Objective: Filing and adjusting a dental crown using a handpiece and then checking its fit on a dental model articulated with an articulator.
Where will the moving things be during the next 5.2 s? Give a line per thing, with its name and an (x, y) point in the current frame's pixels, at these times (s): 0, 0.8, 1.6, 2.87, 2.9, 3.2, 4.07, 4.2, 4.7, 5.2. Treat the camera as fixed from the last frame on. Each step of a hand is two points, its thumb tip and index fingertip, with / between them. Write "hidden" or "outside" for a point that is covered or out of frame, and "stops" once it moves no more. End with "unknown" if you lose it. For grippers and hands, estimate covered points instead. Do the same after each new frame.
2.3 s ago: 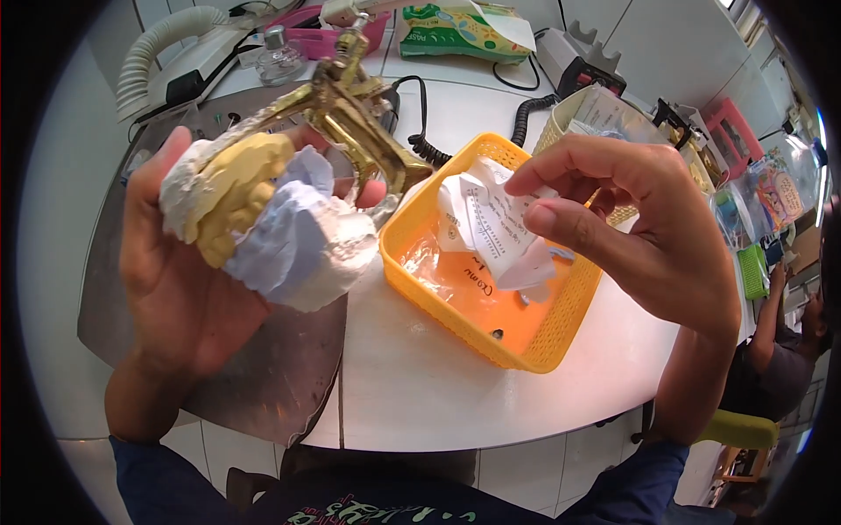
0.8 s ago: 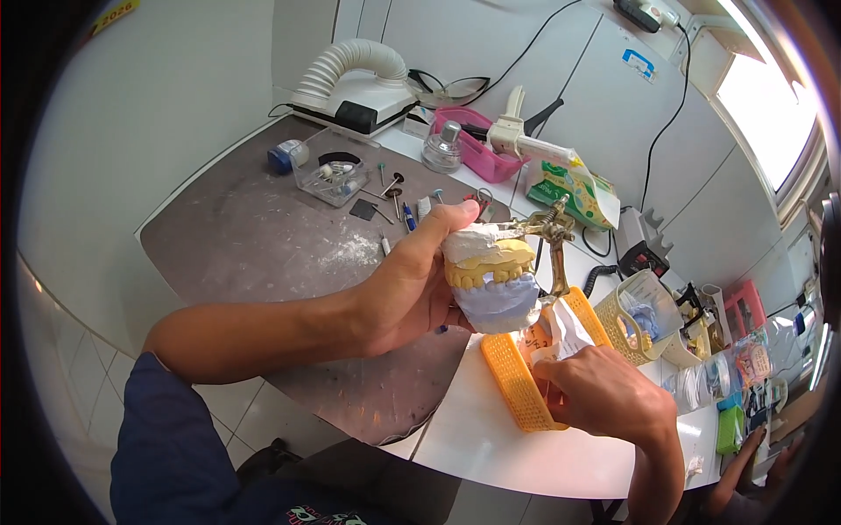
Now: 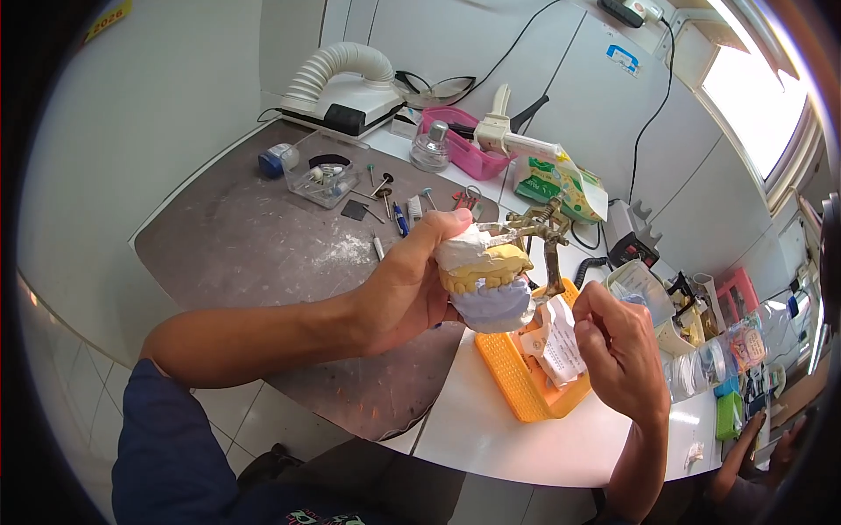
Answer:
dental model on brass articulator: (497, 269) (518, 293) (517, 271) (533, 292) (534, 293) (522, 293) (526, 288) (530, 288) (509, 269) (506, 291)
left hand: (462, 207)/(519, 249) (491, 226)/(544, 271) (471, 201)/(542, 254) (525, 267)/(549, 275) (526, 269)/(550, 276) (516, 268)/(543, 277) (527, 328)/(535, 270) (529, 327)/(538, 273) (510, 280)/(520, 266) (505, 338)/(510, 289)
right hand: (582, 325)/(590, 327) (590, 306)/(565, 302) (569, 330)/(551, 317) (555, 355)/(539, 350) (554, 356)/(540, 349) (528, 353)/(519, 347) (544, 362)/(532, 354) (560, 354)/(545, 351) (634, 309)/(605, 299) (606, 330)/(587, 308)

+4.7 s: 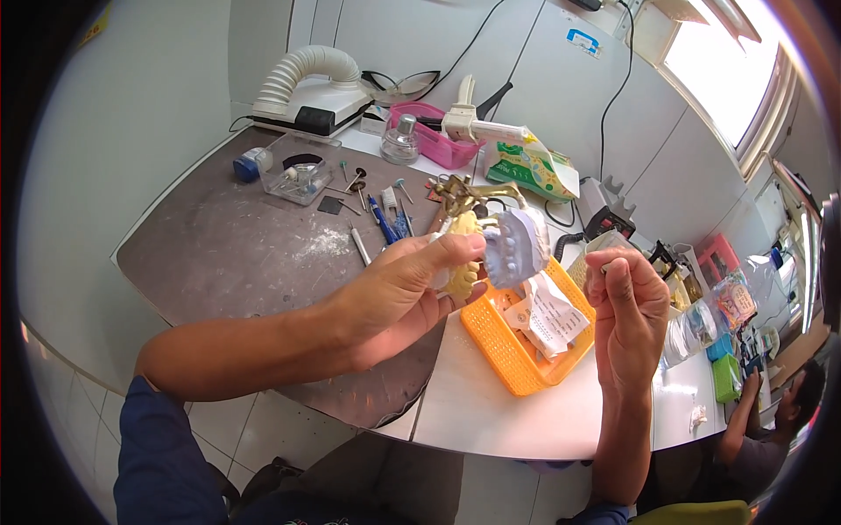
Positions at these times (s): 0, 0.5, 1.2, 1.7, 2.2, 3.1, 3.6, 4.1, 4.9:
dental model on brass articulator: (486, 239) (485, 258) (470, 274) (460, 302) (455, 311) (456, 308) (453, 309) stops
small metal dental crown: hidden (572, 286) (543, 299) (481, 342) (476, 356) (471, 346) (469, 349) (464, 349) (454, 335)
left hand: (488, 245)/(497, 239) (490, 300)/(490, 259) (490, 342)/(467, 260) (488, 375)/(449, 289) (488, 381)/(421, 280) (485, 373)/(452, 299) (487, 371)/(449, 296) (482, 371)/(439, 290) (471, 358)/(437, 283)
right hand: (614, 264)/(585, 259) (589, 287)/(568, 268) (542, 311)/(540, 287) (492, 354)/(488, 326) (482, 364)/(481, 337) (485, 356)/(482, 332) (483, 362)/(480, 342) (476, 364)/(477, 341) (505, 320)/(513, 282)

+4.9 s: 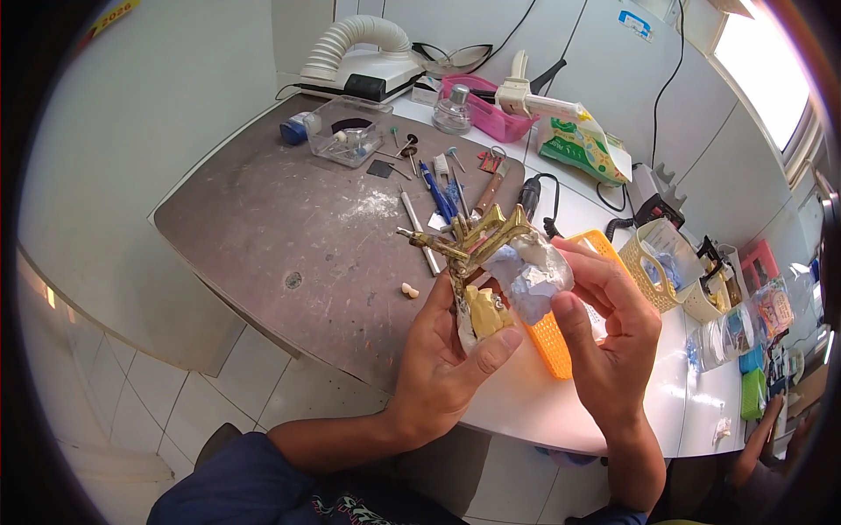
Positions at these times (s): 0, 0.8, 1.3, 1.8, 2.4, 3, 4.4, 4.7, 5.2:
dental model on brass articulator: (499, 272) (514, 252) (564, 206) (627, 227) (584, 273) (580, 280) (572, 277) stops
small metal dental crown: (501, 306) (514, 266) hidden hidden hidden hidden hidden (546, 278) (549, 273)
left hand: (517, 331)/(486, 250) (534, 298)/(510, 233) (596, 224)/(586, 208) (547, 296)/(565, 239) (527, 303)/(555, 271) (519, 307)/(536, 300) (518, 294)/(539, 284) (523, 303)/(538, 281) (511, 294)/(534, 285)
right hand: (555, 293)/(566, 254) (553, 304)/(568, 263) (524, 313)/(613, 201) (599, 272)/(674, 201) (548, 320)/(636, 225) (544, 332)/(628, 237) (544, 327)/(623, 231) stops

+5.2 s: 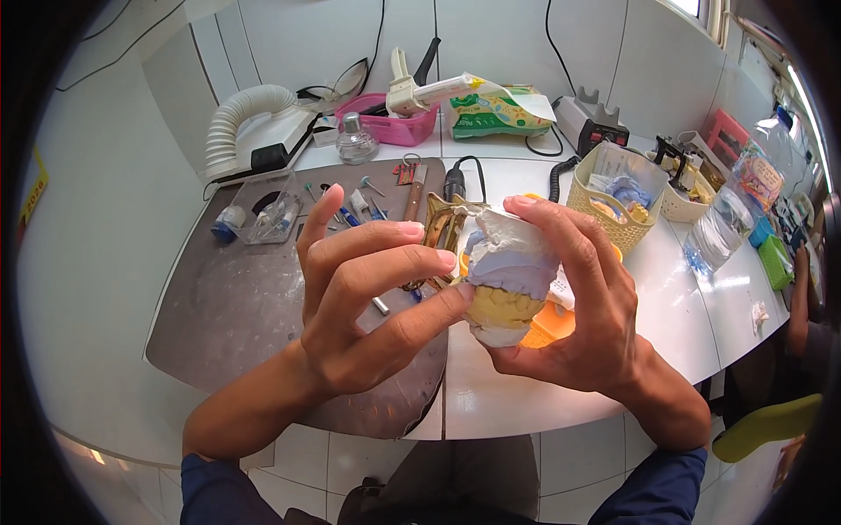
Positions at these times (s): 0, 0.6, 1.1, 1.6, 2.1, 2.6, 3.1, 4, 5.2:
dental model on brass articulator: (499, 269) (502, 252) (559, 186) (551, 193) (528, 225) (533, 195) (529, 189) (501, 189) (484, 208)
left hand: (451, 308)/(457, 300) (457, 297)/(443, 264) (521, 240)/(439, 148) (547, 270)/(507, 193) (544, 302)/(520, 235) (536, 256)/(507, 208) (502, 224)/(500, 197) (454, 186)/(463, 175) (519, 254)/(449, 162)
right hand: (504, 323)/(528, 200) (509, 311)/(538, 194) (553, 240)/(602, 132) (527, 273)/(614, 150) (515, 304)/(604, 183) (513, 275)/(599, 157) (562, 226)/(578, 152) (537, 234)/(555, 182) (560, 248)/(588, 237)

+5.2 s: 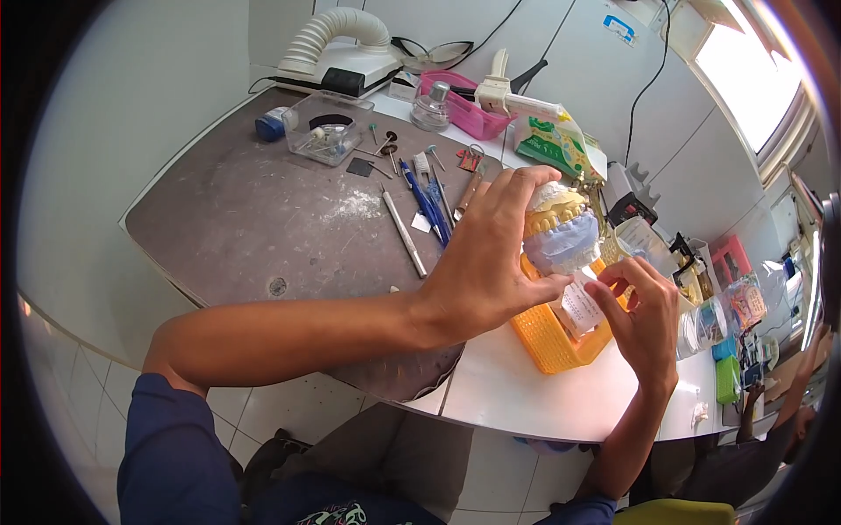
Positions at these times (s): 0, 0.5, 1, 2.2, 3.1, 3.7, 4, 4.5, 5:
dental model on brass articulator: (562, 226) (562, 229) (565, 239) (567, 249) (582, 229) (597, 236) (619, 246) (623, 276) (615, 268)
small metal dental crown: hidden (587, 215) (593, 232) (596, 244) hidden hidden hidden hidden hidden
left hand: (568, 274)/(556, 177) (561, 276)/(563, 181) (553, 284)/(578, 190) (562, 301)/(579, 206) (575, 288)/(566, 186) (580, 290)/(582, 211) (581, 289)/(606, 230) (571, 293)/(592, 238) (560, 303)/(575, 228)
right hand: (590, 284)/(612, 285) (592, 284)/(607, 285) (604, 269)/(613, 261) (595, 276)/(601, 249) (593, 261)/(600, 210) (575, 288)/(630, 192) (591, 294)/(652, 198) (625, 325)/(653, 247) (622, 311)/(638, 237)

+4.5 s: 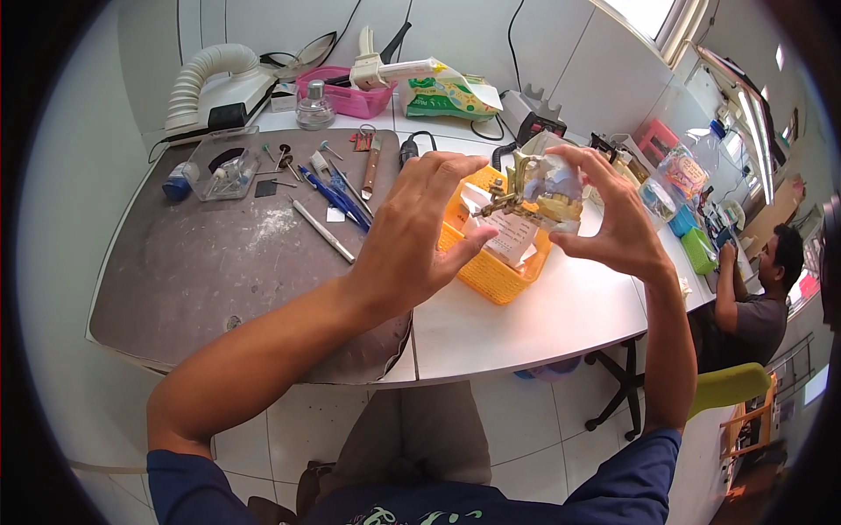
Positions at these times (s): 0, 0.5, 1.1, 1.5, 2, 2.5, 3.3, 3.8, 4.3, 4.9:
dental model on brass articulator: (541, 190) (533, 185) (518, 188) (513, 192) stops
left hand: (488, 224)/(486, 166) (486, 237)/(472, 163) (481, 236)/(480, 180) (479, 234)/(486, 205) (479, 234)/(483, 208) (464, 217)/(476, 193) (107, 254)/(101, 255) (98, 264)/(91, 271) (93, 272)/(90, 279) (91, 276)/(89, 283)
right hand: (558, 234)/(556, 152) (550, 222)/(539, 149) (543, 211)/(517, 153) (543, 210)/(517, 155) (538, 218)/(532, 143) (620, 359)/(608, 348) (624, 327)/(633, 328) (606, 334)/(621, 328) (622, 343)/(639, 330) (625, 344)/(638, 330)

